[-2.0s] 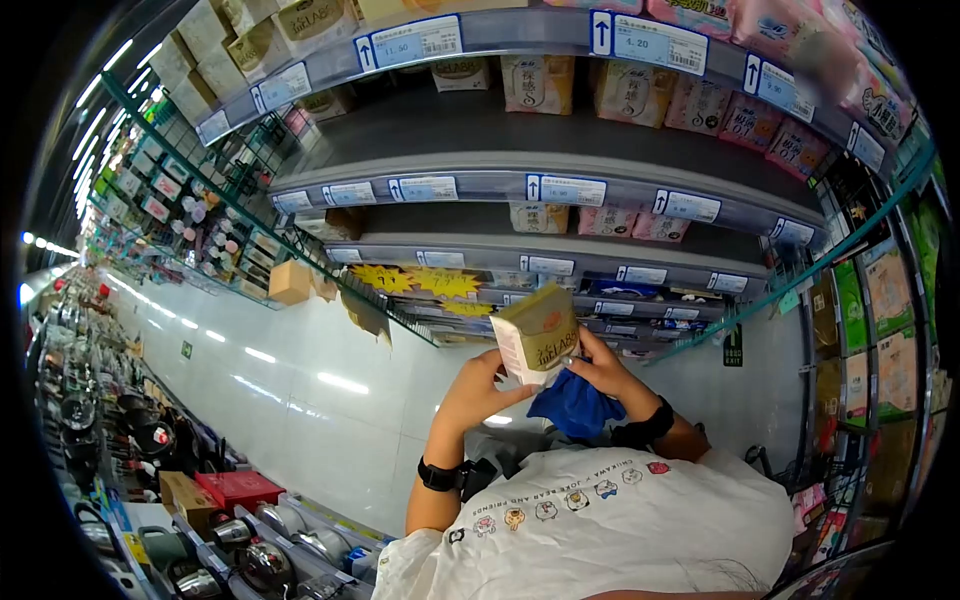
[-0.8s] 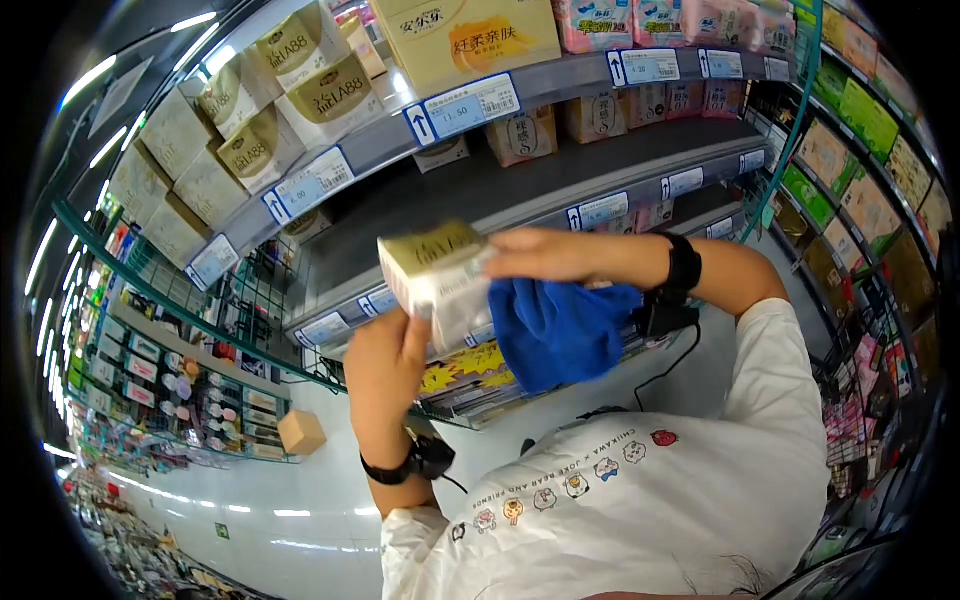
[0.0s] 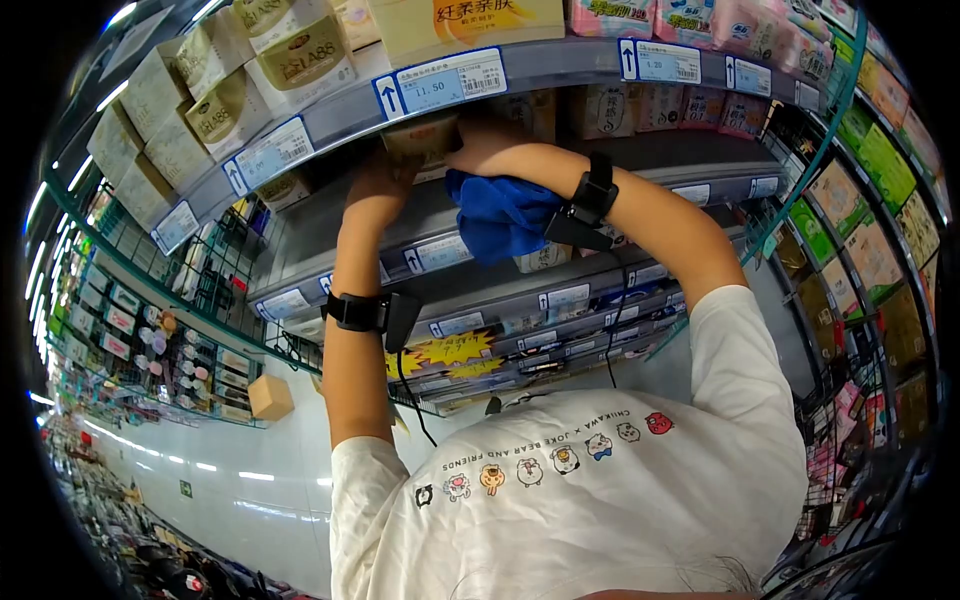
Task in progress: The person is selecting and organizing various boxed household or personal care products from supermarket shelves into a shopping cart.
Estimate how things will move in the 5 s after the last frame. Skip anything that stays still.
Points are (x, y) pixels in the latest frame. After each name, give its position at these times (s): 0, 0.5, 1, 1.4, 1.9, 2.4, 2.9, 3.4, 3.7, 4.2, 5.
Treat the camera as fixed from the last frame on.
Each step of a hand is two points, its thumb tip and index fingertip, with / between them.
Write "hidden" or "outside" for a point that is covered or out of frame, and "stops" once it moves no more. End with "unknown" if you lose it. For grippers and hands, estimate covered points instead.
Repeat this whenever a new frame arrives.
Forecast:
blue cloth: (502, 214) (501, 217) (496, 215) (485, 226) (397, 422) (531, 458) (728, 545) (768, 565) (794, 527) (825, 443) (853, 448)
left hand: (418, 162)/(393, 144) (421, 165)/(372, 137) (420, 170)/(406, 137) (385, 215)/(376, 186) (391, 413)/(387, 390) (526, 437)/(539, 422) (751, 511)/(743, 522) (794, 543)/(785, 555) (813, 521)/(801, 527) (824, 424)/(825, 437) (851, 425)/(852, 434)
right hand: (444, 162)/(453, 120) (445, 168)/(447, 123) (444, 171)/(441, 147) (439, 162)/(437, 125) (392, 401)/(380, 360) (550, 471)/(566, 423) (741, 545)/(756, 524) (777, 563)/(790, 549) (812, 527)/(822, 519) (826, 463)/(829, 458) (856, 462)/(861, 455)

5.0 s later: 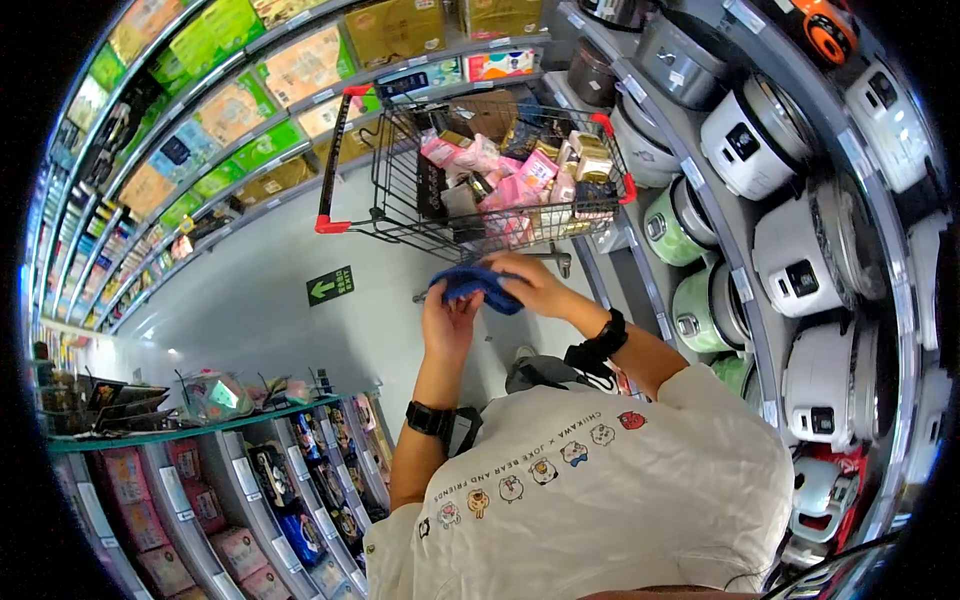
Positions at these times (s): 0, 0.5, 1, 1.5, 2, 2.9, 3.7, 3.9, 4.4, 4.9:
blue cloth: (475, 286) (494, 283) (494, 321) (536, 255) (575, 247) (492, 151) (469, 120) (466, 121) (480, 139) (434, 186)
black and gold pack: hidden hidden hidden hidden hidden (449, 127) (449, 127) (441, 125) (442, 127) (376, 204)
left hand: (438, 284)/(452, 281) (452, 303)/(455, 282) (470, 296)/(476, 293) (490, 243)/(498, 233) (551, 242)/(551, 235) (491, 140)/(494, 142) (436, 124)/(430, 130) (443, 120)/(433, 130) (440, 128)/(430, 129) (370, 224)/(338, 225)
right hand: (501, 286)/(493, 272) (501, 235)/(479, 238) (512, 300)/(503, 298) (572, 241)/(559, 221) (609, 213)/(580, 215) (497, 140)/(493, 148) (469, 110)/(464, 119) (469, 113)/(463, 119) (486, 141)/(479, 137) (435, 175)/(418, 175)

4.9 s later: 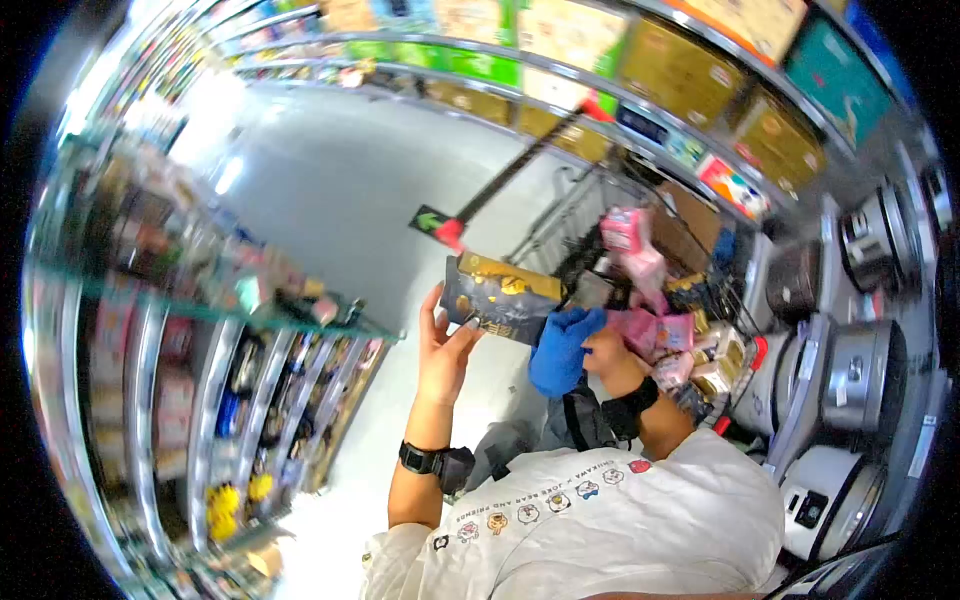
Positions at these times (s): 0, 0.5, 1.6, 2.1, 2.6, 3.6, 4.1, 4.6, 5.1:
blue cloth: (562, 351) (353, 508) (236, 458) (230, 512) (211, 514) (253, 530) (246, 519) (248, 529) (247, 515)
black and gold pack: (501, 298) (313, 509) (246, 491) (238, 533) (235, 535) (224, 537) (217, 519) (218, 521) (221, 496)
left hand: (473, 327)/(446, 289) (293, 523)/(279, 493) (229, 510)/(227, 483) (234, 564)/(220, 532) (233, 564)/(223, 538) (224, 569)/(215, 539) (222, 533)/(215, 525) (221, 540)/(216, 525) (224, 520)/(222, 502)
right hand: (574, 343)/(560, 320) (355, 505)/(331, 492) (238, 457)/(219, 451) (228, 510)/(208, 503) (214, 511)/(192, 508) (242, 538)/(230, 525) (232, 519)/(210, 503) (242, 534)/(213, 514) (242, 522)/(211, 497)

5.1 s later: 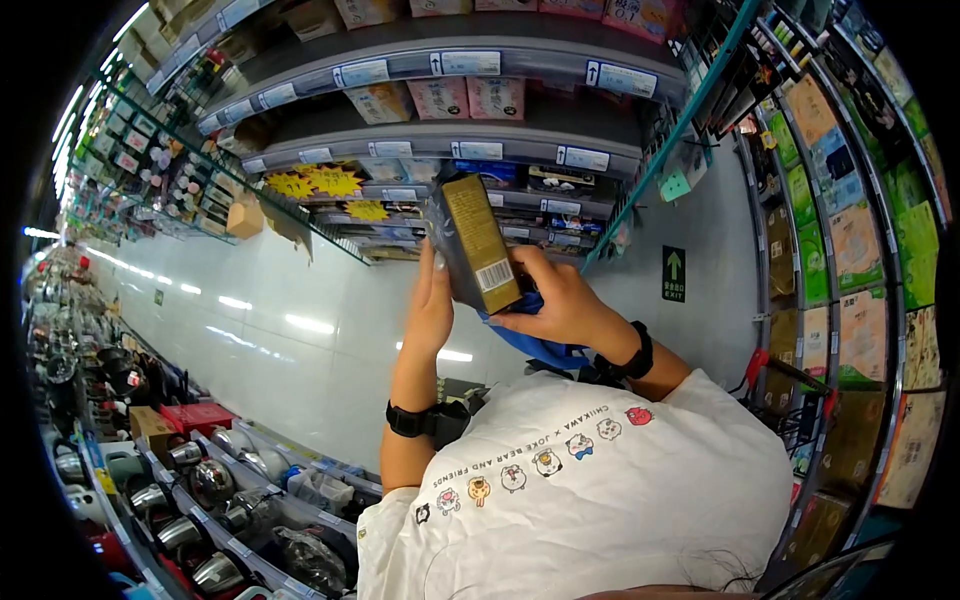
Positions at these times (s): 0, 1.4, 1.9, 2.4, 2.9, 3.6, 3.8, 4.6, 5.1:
blue cloth: (537, 336) (394, 314) (333, 261) (339, 157) (322, 139) (321, 158) (311, 168) (517, 480) (605, 527)
black and gold pack: (473, 244) (333, 298) (303, 219) (309, 129) hidden hidden hidden hidden hidden
left hand: (435, 261)/(437, 234) (288, 313)/(305, 281) (273, 246)/(271, 221) (292, 130)/(292, 128) (318, 125)/(322, 120) (324, 124)/(329, 121) (298, 113)/(306, 106) (532, 481)/(549, 472) (624, 528)/(626, 529)
right hand: (497, 319)/(507, 254) (365, 308)/(361, 298) (315, 237)/(319, 226) (323, 127)/(329, 128) (317, 106)/(325, 96) (328, 124)/(338, 117) (318, 137)/(319, 126) (526, 492)/(543, 485) (620, 540)/(623, 530)

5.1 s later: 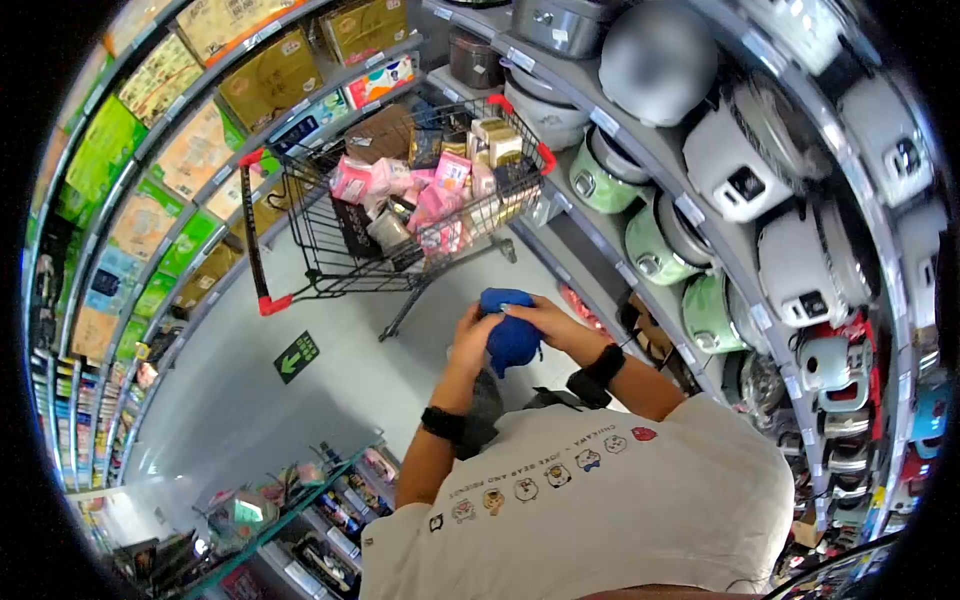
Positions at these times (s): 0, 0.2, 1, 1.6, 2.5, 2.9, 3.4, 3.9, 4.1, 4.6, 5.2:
blue cloth: (510, 330) (475, 271) (486, 184) (489, 196) (371, 238) (380, 383) (313, 393) (328, 459) (292, 438) (345, 426) (388, 440)
white pack with gold sides: hidden hidden (461, 216) (462, 197) (303, 235) (293, 405) (311, 476) (309, 491) (312, 495) (313, 469) (313, 452)
left hand: (496, 313)/(496, 298) (452, 259)/(455, 249) (461, 220)/(462, 224) (473, 207)/(475, 213) (310, 317)/(308, 306) (306, 457)/(306, 465) (329, 471)/(312, 493) (332, 477)/(314, 520) (339, 488)/(319, 526) (330, 496)/(305, 488) (326, 479)/(311, 470)
right hand: (509, 309)/(499, 302) (472, 250)/(467, 250) (474, 164)/(474, 170) (486, 187)/(476, 182) (382, 235)/(370, 218) (382, 377)/(360, 370) (309, 379)/(275, 386) (337, 439)/(295, 463) (299, 423)/(252, 433) (309, 430)/(278, 427) (286, 428)/(264, 431)

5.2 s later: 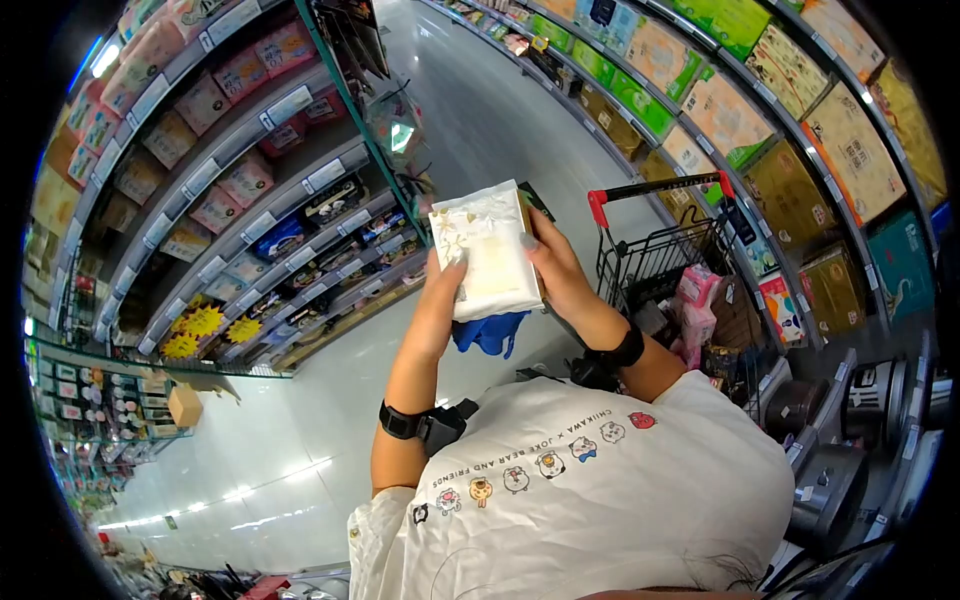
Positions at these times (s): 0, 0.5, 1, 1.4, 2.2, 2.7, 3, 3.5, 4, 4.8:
blue cloth: (489, 331) (440, 275) (444, 273) (461, 284) (449, 316) (422, 403) (349, 452) (277, 518) (227, 492) (171, 382)
white pack with gold sides: (486, 252) (493, 249) (492, 256) (494, 253) (471, 276) (416, 314) (315, 383) (236, 472) (195, 446) (160, 322)
left hand: (457, 258)/(459, 238) (461, 260)/(427, 234) (451, 254)/(425, 231) (480, 265)/(450, 230) (458, 286)/(428, 272) (425, 367)/(406, 362) (317, 407)/(319, 411) (246, 495)/(241, 492) (205, 475)/(198, 470) (167, 360)/(157, 342)
right hand: (522, 238)/(510, 203) (503, 291)/(519, 189) (494, 319)/(511, 190) (486, 310)/(516, 194) (495, 305)/(489, 229) (431, 329)/(418, 264) (344, 407)/(301, 347) (243, 463)/(214, 426) (194, 437)/(183, 419) (159, 314)/(159, 300)

